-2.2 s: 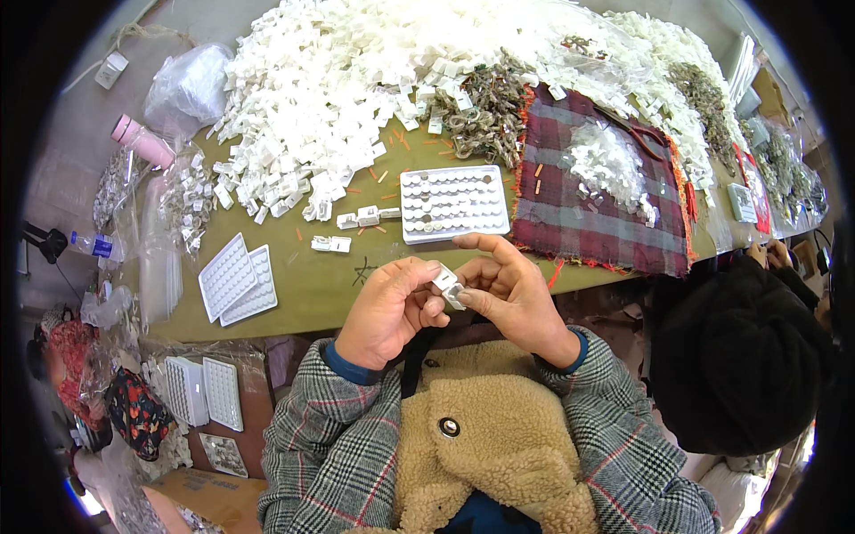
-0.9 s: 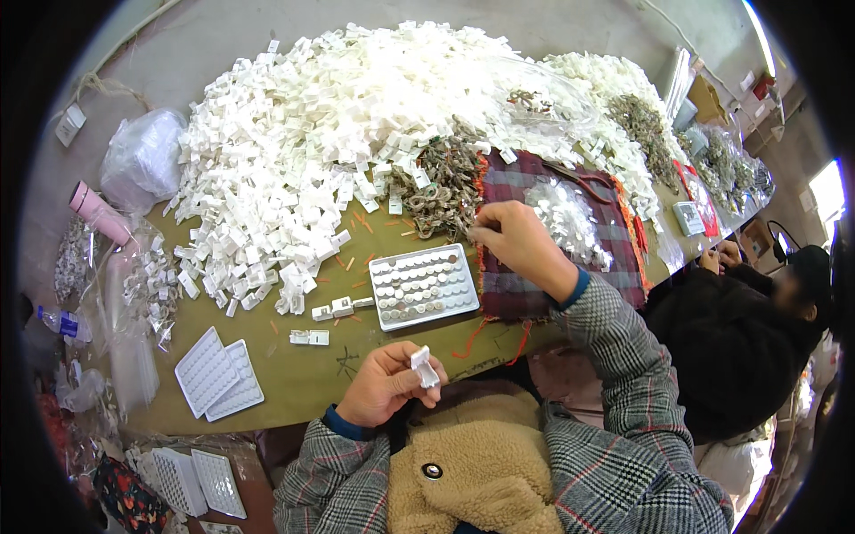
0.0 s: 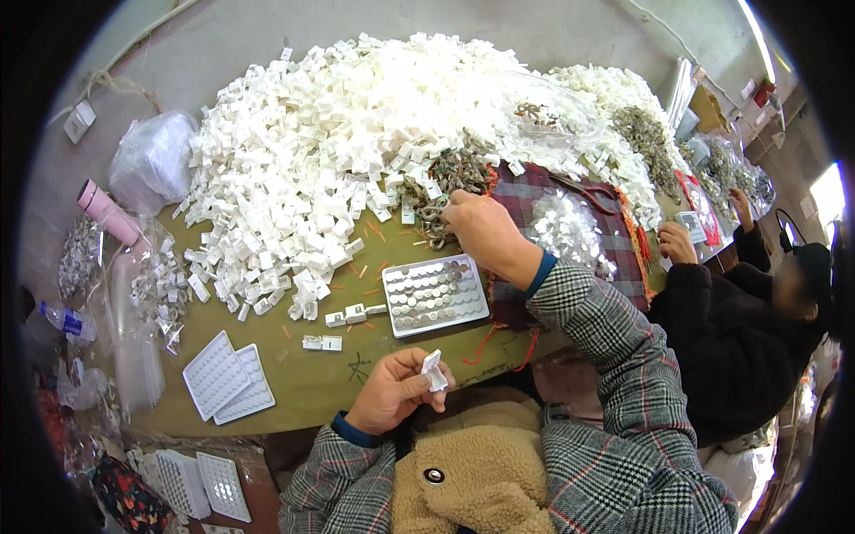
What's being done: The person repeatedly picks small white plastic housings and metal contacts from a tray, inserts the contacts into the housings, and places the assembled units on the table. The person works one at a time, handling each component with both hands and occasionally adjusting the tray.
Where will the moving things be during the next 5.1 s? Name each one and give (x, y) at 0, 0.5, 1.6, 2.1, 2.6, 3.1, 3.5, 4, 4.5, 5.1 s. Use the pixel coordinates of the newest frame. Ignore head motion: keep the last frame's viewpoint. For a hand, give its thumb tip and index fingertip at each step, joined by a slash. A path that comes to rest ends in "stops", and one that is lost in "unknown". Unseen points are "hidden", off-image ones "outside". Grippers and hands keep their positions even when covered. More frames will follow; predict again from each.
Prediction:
white hinged plastic housing: (433, 371) (407, 346) (437, 390) (420, 359) (429, 367) (433, 366) (424, 363) (420, 374) (426, 381) (428, 384)
metal contact with coiled wire: hidden (456, 293) (463, 352) (496, 322) (451, 365) (439, 369) (433, 373) (433, 374) (437, 378) (438, 383)
left hand: (426, 376)/(437, 368) (400, 357)/(419, 339) (447, 398)/(451, 382) (418, 370)/(431, 354) (427, 377)/(424, 355) (415, 378)/(425, 362) (409, 377)/(420, 358) (427, 387)/(415, 370) (433, 392)/(423, 369) (433, 394)/(423, 376)
right hand: (454, 223)/(461, 221) (454, 287)/(466, 283) (455, 365)/(452, 349) (491, 331)/(494, 321) (458, 369)/(453, 367) (443, 370)/(442, 371) (445, 388)/(438, 366) (454, 380)/(452, 371) (450, 387)/(451, 383) (454, 384)/(454, 380)

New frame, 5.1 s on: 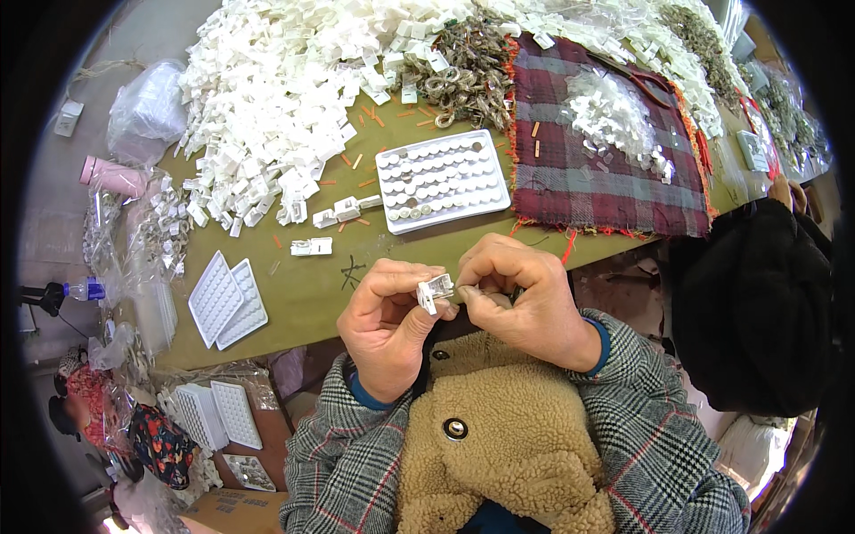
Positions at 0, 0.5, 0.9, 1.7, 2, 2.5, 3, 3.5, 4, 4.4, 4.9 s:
white hinged plastic housing: (434, 291) (439, 294) (446, 278) (475, 289) (452, 288) (463, 287) (458, 280) (446, 267) (452, 274) (441, 255) (437, 279)
metal contact with coiled wire: (449, 290) (453, 292) (461, 301) (465, 304) (466, 305) (476, 301) (472, 296) (468, 286) (468, 295) (467, 291) (466, 286)
left hand: (440, 303)/(429, 280) (438, 308)/(432, 283) (429, 286)/(456, 265) (467, 302)/(481, 291) (435, 294)/(454, 278) (443, 290)/(464, 274) (442, 282)/(465, 268) (428, 272)/(452, 252) (431, 280)/(455, 267) stops
right hand: (469, 292)/(469, 287) (465, 293)/(468, 292) (473, 278)/(478, 251) (480, 297)/(482, 275) (482, 277)/(475, 248) (512, 162)/(499, 145) (507, 169)/(493, 154) (490, 171)/(483, 161) (471, 285)/(451, 270) (463, 296)/(442, 263) (495, 178)/(489, 163)

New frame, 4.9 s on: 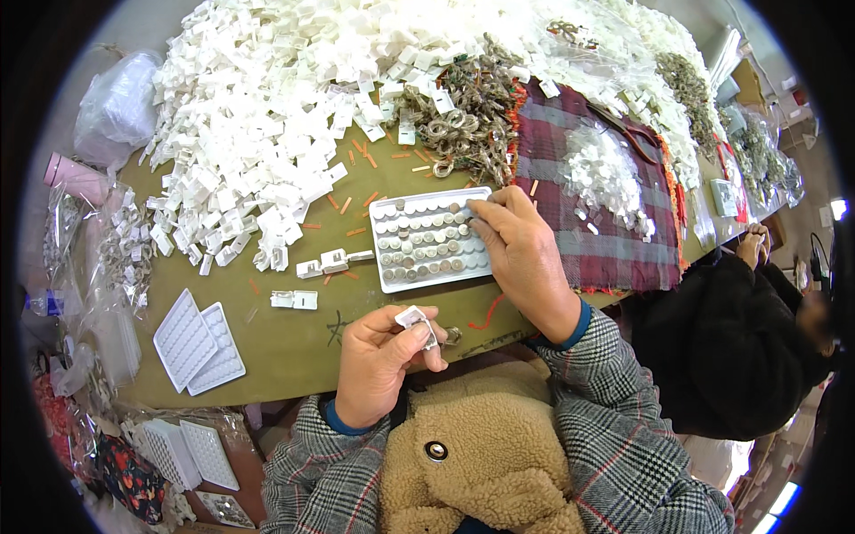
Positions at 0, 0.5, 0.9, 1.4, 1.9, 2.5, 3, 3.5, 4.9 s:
white hinged plastic housing: (418, 327) (429, 309) (413, 306) (406, 293) (394, 311) (412, 320) (442, 337) (427, 350) (435, 322)
metal contact with coiled wire: (449, 335) (436, 322) hidden hidden hidden hidden (452, 359) hidden hidden
left hand: (418, 326)/(432, 310) (414, 318)/(433, 293) (407, 322)/(426, 319) (391, 313)/(407, 308) (382, 313)/(399, 312) (409, 329)/(423, 317) (438, 349)/(443, 340) (401, 341)/(428, 340) (422, 314)/(432, 307)
right hand: (483, 223)/(478, 206) (453, 308)/(454, 297) (426, 331)/(427, 317) (412, 326)/(410, 310) (398, 325)/(398, 311) (434, 342)/(424, 313) (430, 324)/(441, 323) (440, 371)/(434, 349) (570, 215)/(573, 212)

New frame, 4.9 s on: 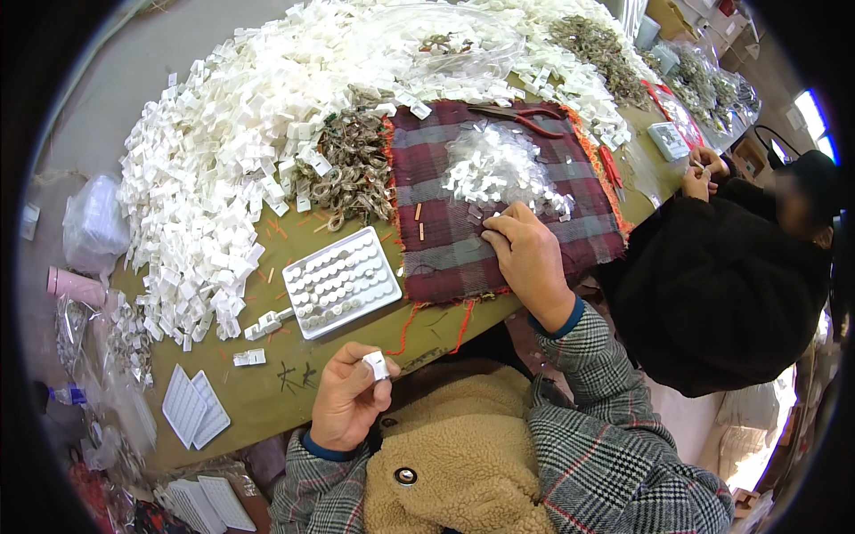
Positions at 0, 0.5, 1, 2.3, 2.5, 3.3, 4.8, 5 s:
white hinged plastic housing: (377, 366) (374, 373) (381, 385) (351, 377) (345, 381) (326, 393) hidden hidden
white hinged plastic housing: (250, 358) (250, 358) (250, 358) (250, 358) (250, 358) hidden (350, 365) (353, 365)
metal contact with coiled wire: hidden hidden hidden hidden hidden hidden (394, 120) (417, 127)
left hand: (361, 362)/(373, 352) (353, 372)/(371, 354) (361, 385)/(376, 364) (339, 380)/(350, 362) (331, 376)/(347, 372) (302, 366)/(330, 364) (346, 365)/(367, 355) (346, 364)/(367, 353)
right hand: (491, 230)/(494, 227) (416, 360)/(391, 354) (404, 382)/(373, 359) (346, 350)/(340, 345) (315, 346)/(308, 339) (333, 392)/(327, 383) (407, 120)/(401, 119) (420, 104)/(416, 102)

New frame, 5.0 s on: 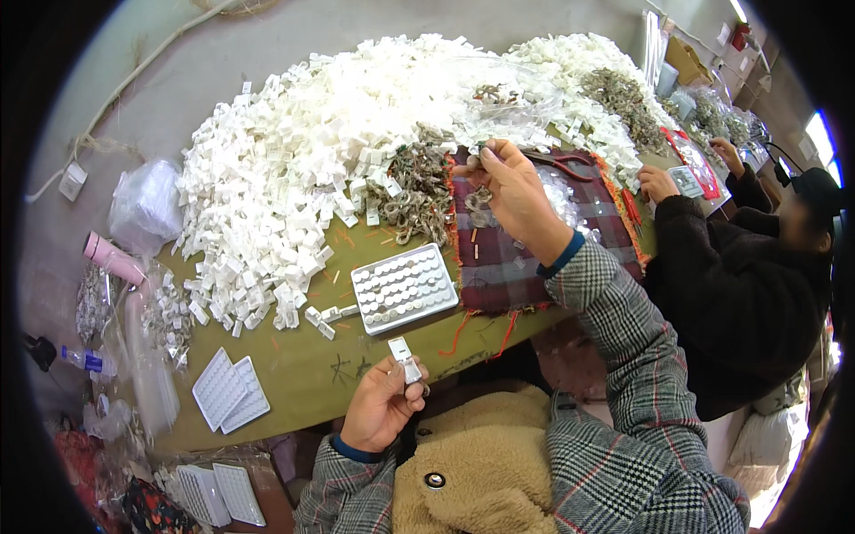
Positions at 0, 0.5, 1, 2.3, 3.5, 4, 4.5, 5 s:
white hinged plastic housing: (405, 360) (407, 359) (399, 368) (372, 375) (368, 399) (364, 379) (391, 364) (392, 359)
metal contact with coiled wire: (474, 163) (431, 127) (431, 102) (394, 374) (399, 388) (391, 381) (405, 381) (418, 380)
left hand: (394, 364)/(413, 357) (400, 361)/(419, 357) (398, 369)/(417, 362) (376, 379)/(390, 368) (395, 398)/(378, 388) (363, 384)/(379, 361) (402, 382)/(407, 370) (389, 376)/(405, 361)
right hand: (478, 143)/(475, 141) (443, 132)/(438, 135) (430, 98)/(427, 100) (408, 374)/(404, 376) (420, 389)/(418, 380) (415, 376)/(411, 360) (415, 377)/(412, 366) (450, 279)/(439, 265)

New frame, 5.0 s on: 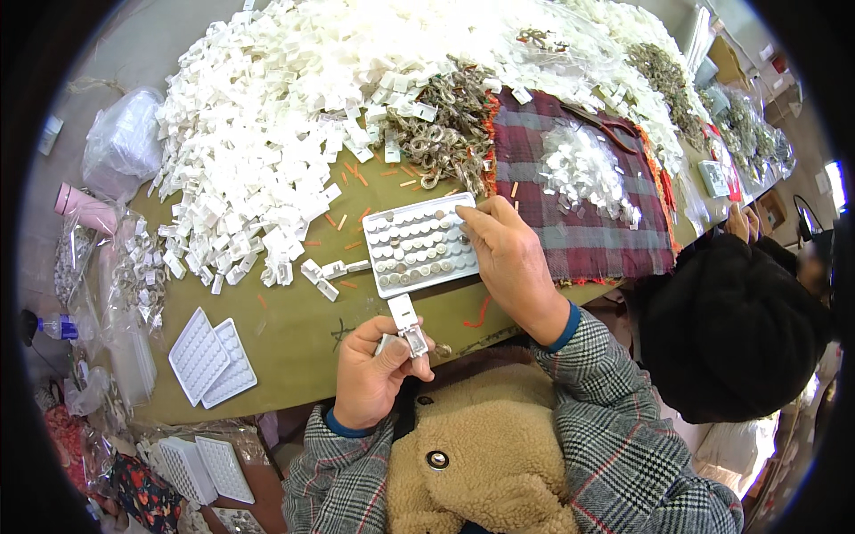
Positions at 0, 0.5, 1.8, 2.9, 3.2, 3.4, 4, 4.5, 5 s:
white hinged plastic housing: (409, 327) (407, 327) (409, 309) (414, 300) (395, 290) (382, 284) (427, 322) (421, 337) (413, 313)
metal contact with coiled wire: (430, 347) (433, 351) hidden (435, 338) (424, 343) (431, 346) (452, 355) (447, 343) (441, 333)
left hand: (397, 341)/(415, 322) (392, 342)/(412, 323) (402, 334)/(416, 319) (400, 323)/(420, 311) (388, 321)/(405, 313) (374, 308)/(390, 298) (422, 335)/(436, 323) (399, 320)/(428, 319) (393, 304)/(409, 301)
right hand: (473, 230)/(461, 213) (460, 224)/(456, 213) (435, 348)/(417, 330) (436, 315)/(430, 309) (409, 331)/(399, 313) (408, 328)/(390, 296) (422, 322)/(432, 317) (443, 358)/(449, 341) (553, 242)/(546, 229)

